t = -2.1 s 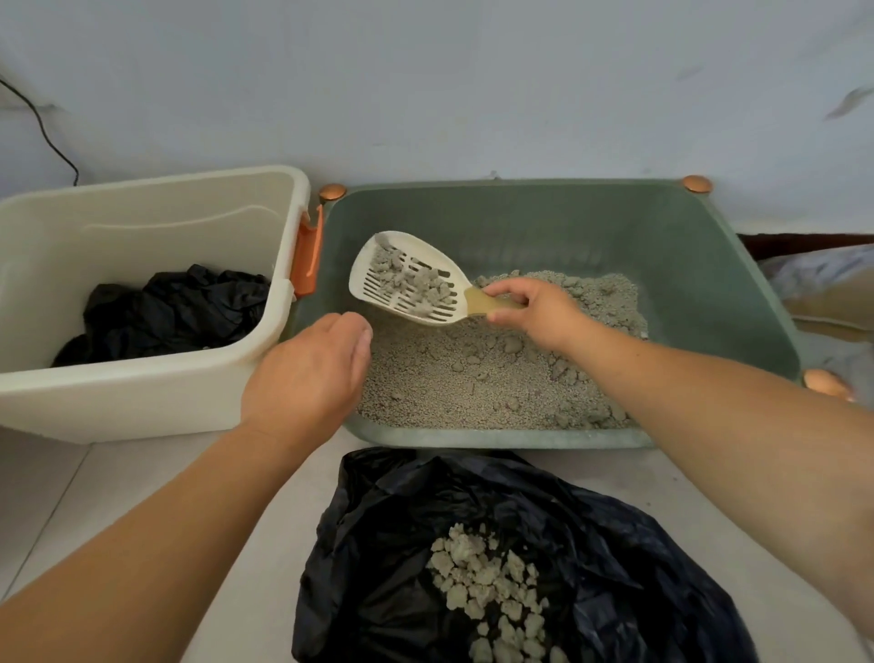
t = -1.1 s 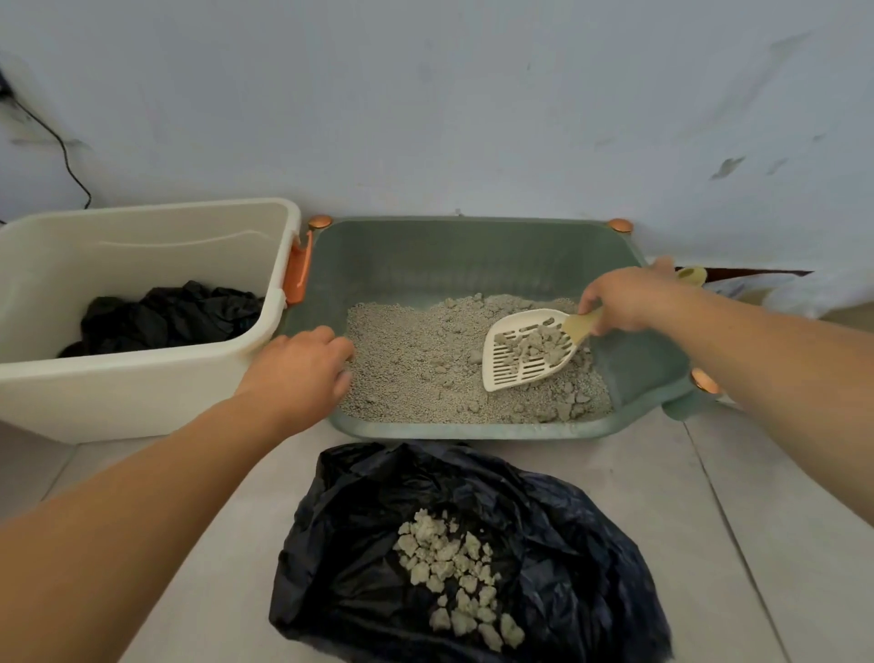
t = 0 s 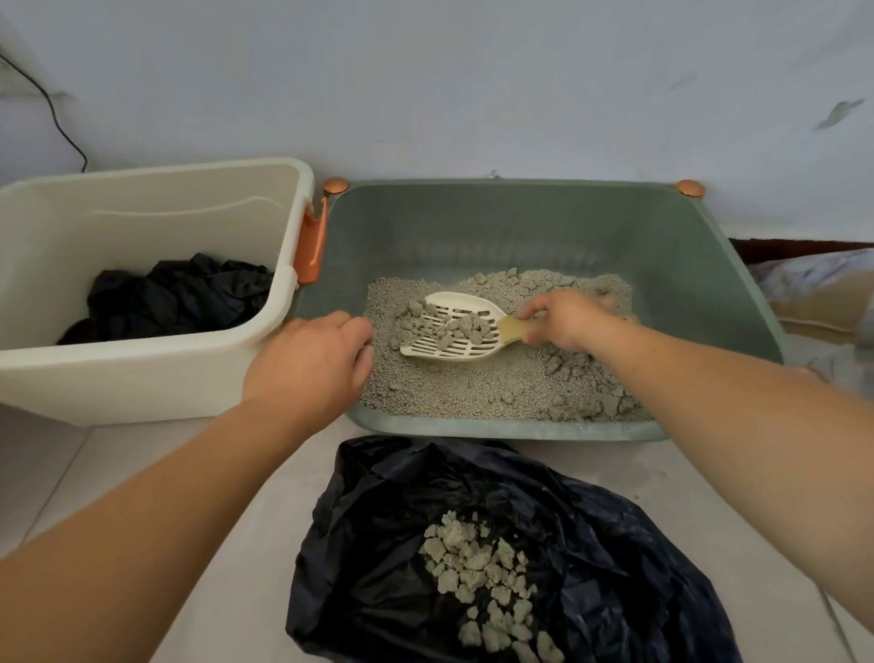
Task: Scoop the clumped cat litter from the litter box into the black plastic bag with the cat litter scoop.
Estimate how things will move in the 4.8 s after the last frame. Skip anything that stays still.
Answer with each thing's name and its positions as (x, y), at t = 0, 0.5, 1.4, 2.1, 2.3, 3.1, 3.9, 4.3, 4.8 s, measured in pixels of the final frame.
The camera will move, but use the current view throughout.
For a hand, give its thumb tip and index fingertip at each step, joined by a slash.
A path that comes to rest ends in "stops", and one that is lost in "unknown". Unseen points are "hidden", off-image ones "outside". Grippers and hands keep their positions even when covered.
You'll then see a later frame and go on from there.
cream slotted litter scoop: (470, 329) (429, 311) (472, 308) (522, 465) (539, 530) (601, 383) (640, 334) (565, 375) (600, 374)
left hand: (368, 344)/(362, 345) (368, 341)/(363, 347) (371, 344)/(380, 323) (383, 426)/(381, 424) (386, 473)/(399, 452) (420, 447)/(435, 430) (424, 439)/(433, 435) (430, 442)/(437, 437) (456, 404)/(461, 404)
right hand: (521, 337)/(516, 316) (467, 324)/(465, 301) (532, 331)/(521, 303) (592, 413)/(554, 395) (570, 456)/(557, 448) (670, 331)/(651, 314) (664, 296)/(704, 277) (582, 319)/(616, 315) (679, 347)/(678, 366)

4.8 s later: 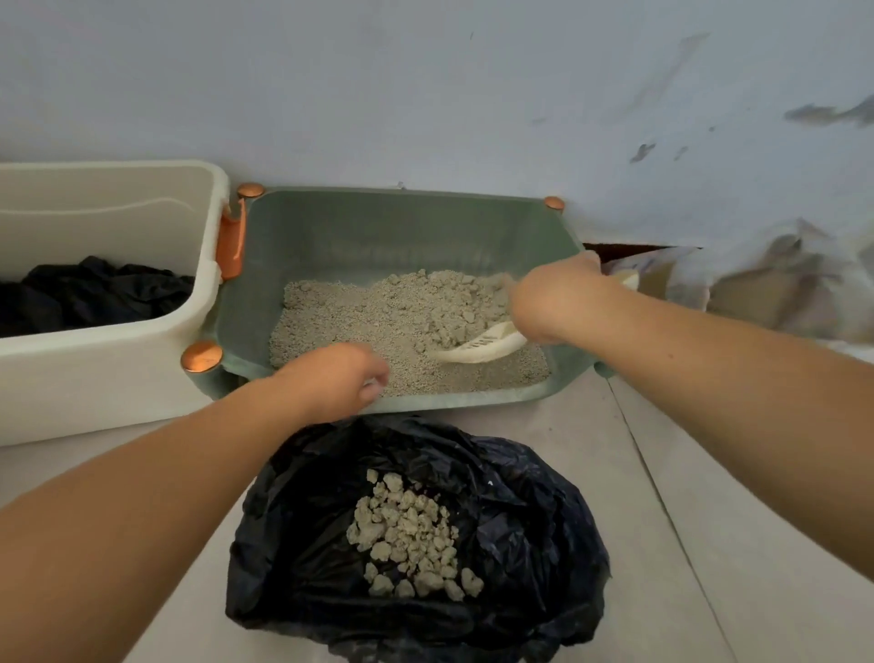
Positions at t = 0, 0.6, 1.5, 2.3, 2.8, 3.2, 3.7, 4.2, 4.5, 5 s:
cream slotted litter scoop: (494, 342) (486, 370) (477, 340) (478, 306) (480, 297) (486, 283) (455, 299) (467, 348) (467, 367) (441, 356)
left hand: (380, 382)/(384, 383) (395, 379)/(401, 380) (381, 380)/(389, 382) (387, 374)/(394, 377) (397, 374)/(404, 377) (395, 367)/(402, 370) (393, 370)/(399, 373) (388, 369)/(395, 373) (391, 367)/(397, 371) (379, 373)/(385, 376)
right hand: (547, 315)/(548, 329) (540, 377)/(534, 381) (504, 370)/(507, 359) (498, 337)/(510, 330) (480, 334)/(492, 343) (485, 329)/(496, 333) (480, 338)/(487, 341) (488, 386)/(492, 383) (507, 396)/(508, 394) (458, 391)/(462, 384)

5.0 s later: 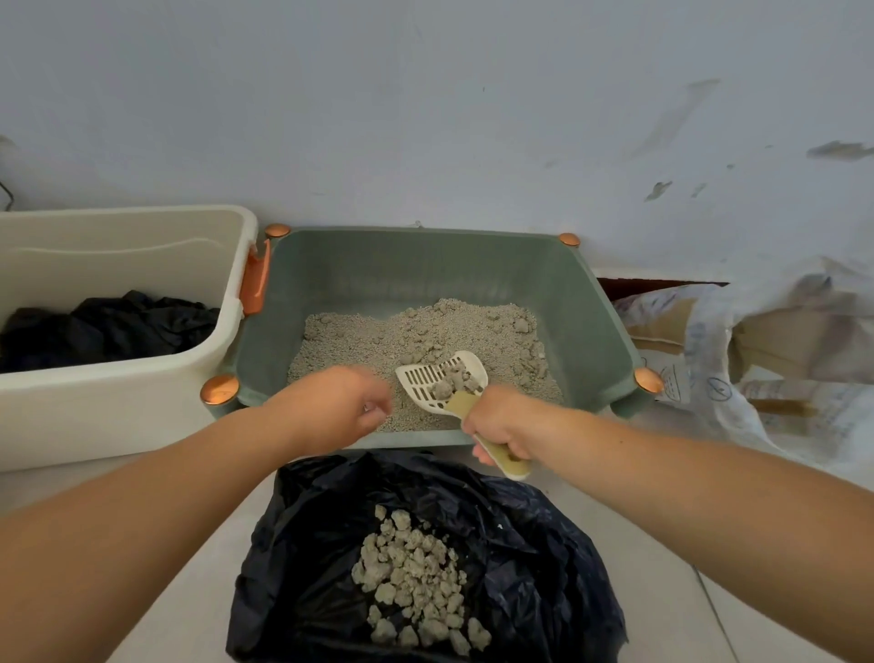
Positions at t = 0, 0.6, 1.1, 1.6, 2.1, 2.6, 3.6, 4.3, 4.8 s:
cream slotted litter scoop: (452, 391) (437, 348) (449, 329) (456, 316) (424, 384) (407, 355) (418, 319) (421, 315) (410, 350)
left hand: (387, 409)/(394, 411) (374, 415)/(383, 418) (378, 413)/(386, 415) (379, 406)/(390, 406) (377, 396)/(384, 400) (368, 401)/(377, 402) (370, 403)/(380, 405) (370, 398)/(380, 402) (363, 395)/(373, 396)
right hand: (468, 428)/(474, 421) (439, 382)/(443, 382) (453, 369)/(462, 367) (456, 359)/(464, 355) (437, 421)/(443, 413) (405, 385)/(405, 383) (418, 360)/(428, 357) (422, 360)/(429, 356) (425, 382)/(435, 376)

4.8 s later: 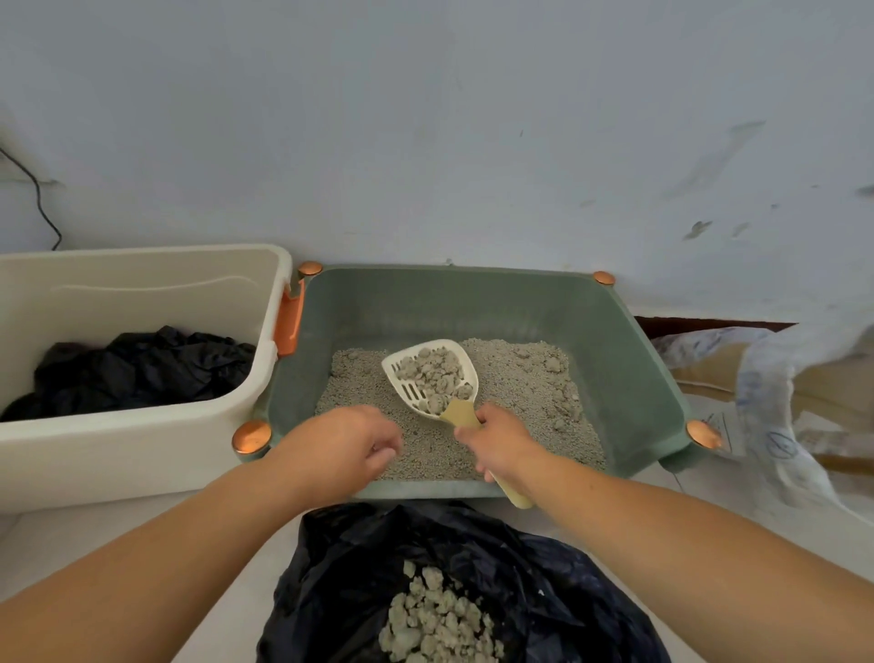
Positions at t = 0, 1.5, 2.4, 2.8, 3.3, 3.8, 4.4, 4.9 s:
cream slotted litter scoop: (441, 391) (384, 379) (370, 371) (392, 361) (413, 351) (449, 373) (470, 407) (478, 523)
black plastic bag: (451, 592) (451, 592) (451, 592) (451, 592) (451, 592) (451, 592) (451, 592) (459, 646)
left hand: (397, 444)/(406, 444) (385, 444)/(390, 446) (365, 408)/(376, 418) (367, 408)/(378, 414) (372, 405)/(381, 411) (381, 412)/(391, 421) (399, 498)/(404, 489) (350, 572)/(358, 501)
right hand: (457, 426)/(466, 419) (393, 420)/(407, 413) (376, 420)/(361, 421) (385, 412)/(386, 408) (412, 401)/(419, 393) (468, 418)/(469, 415) (497, 452)/(500, 452) (566, 551)/(545, 525)

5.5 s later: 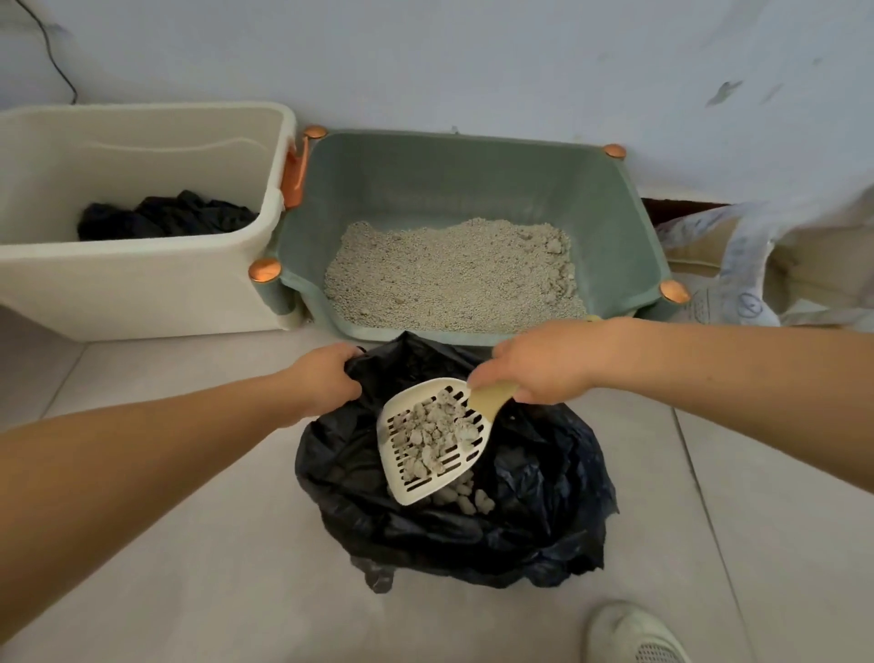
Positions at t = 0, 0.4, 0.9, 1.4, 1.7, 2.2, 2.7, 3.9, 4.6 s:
cream slotted litter scoop: (445, 429) (477, 403) (520, 417) (497, 376) (493, 375) (566, 263) (543, 301) (534, 278) (540, 251)
black plastic bag: (457, 472) (460, 467) (463, 464) (451, 455) (450, 449) stops
left hand: (355, 387)/(371, 365) (367, 382)/(378, 356) (390, 376)/(390, 346) (335, 440)/(387, 423) (345, 408)/(368, 391) (412, 302)/(427, 300) (435, 290)/(449, 288) (453, 314)/(469, 315) (452, 313)/(470, 316)
right hand: (508, 389)/(463, 384) (507, 355)/(478, 354) (539, 369)/(526, 359) (514, 313)/(527, 330) (530, 318)/(526, 326) (601, 233)/(605, 232) (598, 298)/(597, 303) (561, 320)/(561, 313) (551, 285)/(559, 274)

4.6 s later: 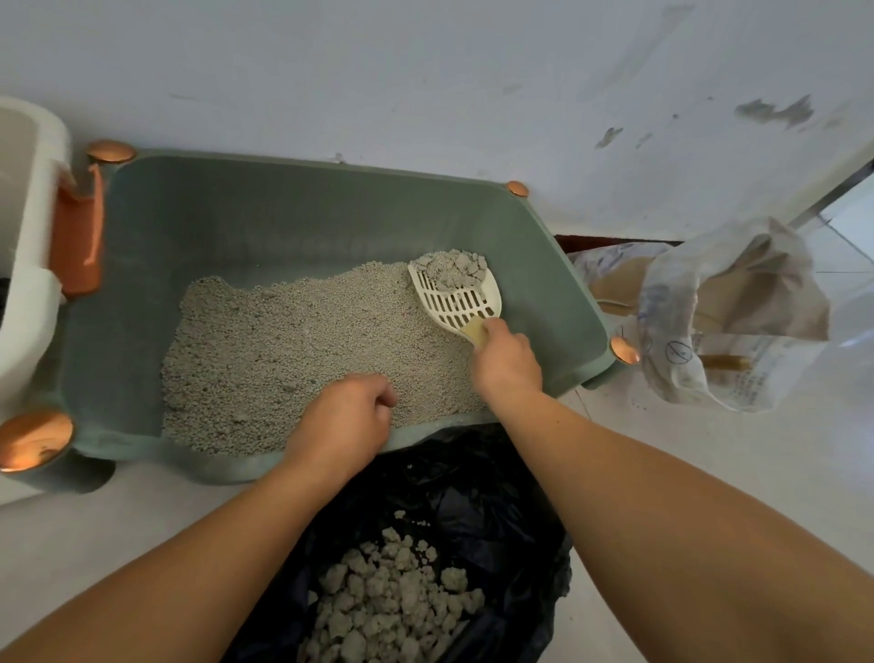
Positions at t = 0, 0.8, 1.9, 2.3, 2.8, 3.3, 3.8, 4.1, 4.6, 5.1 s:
cream slotted litter scoop: (462, 303) (464, 290) (455, 312) (460, 302) (472, 270) (468, 320) (436, 347) (399, 400) (465, 518) (477, 575)
black plastic bag: (412, 561) (412, 561) (412, 561) (412, 561) (412, 561) (412, 561) (412, 561) (412, 561) (394, 611) (412, 608)
left hand: (374, 399)/(396, 397) (365, 403)/(388, 398) (362, 401)/(385, 398) (361, 401)/(385, 399) (355, 399)/(381, 398) (354, 373)/(383, 374) (336, 399)/(354, 388) (278, 573)/(258, 513) outside/(252, 552) (269, 602)/(278, 532)
right hand: (483, 343)/(484, 327) (479, 344)/(485, 312) (470, 359)/(469, 332) (475, 349)/(479, 316) (478, 333)/(486, 296) (489, 376)/(489, 340) (491, 405)/(492, 381) (488, 435)/(478, 410) (543, 479)/(486, 450) (529, 470)/(542, 468)

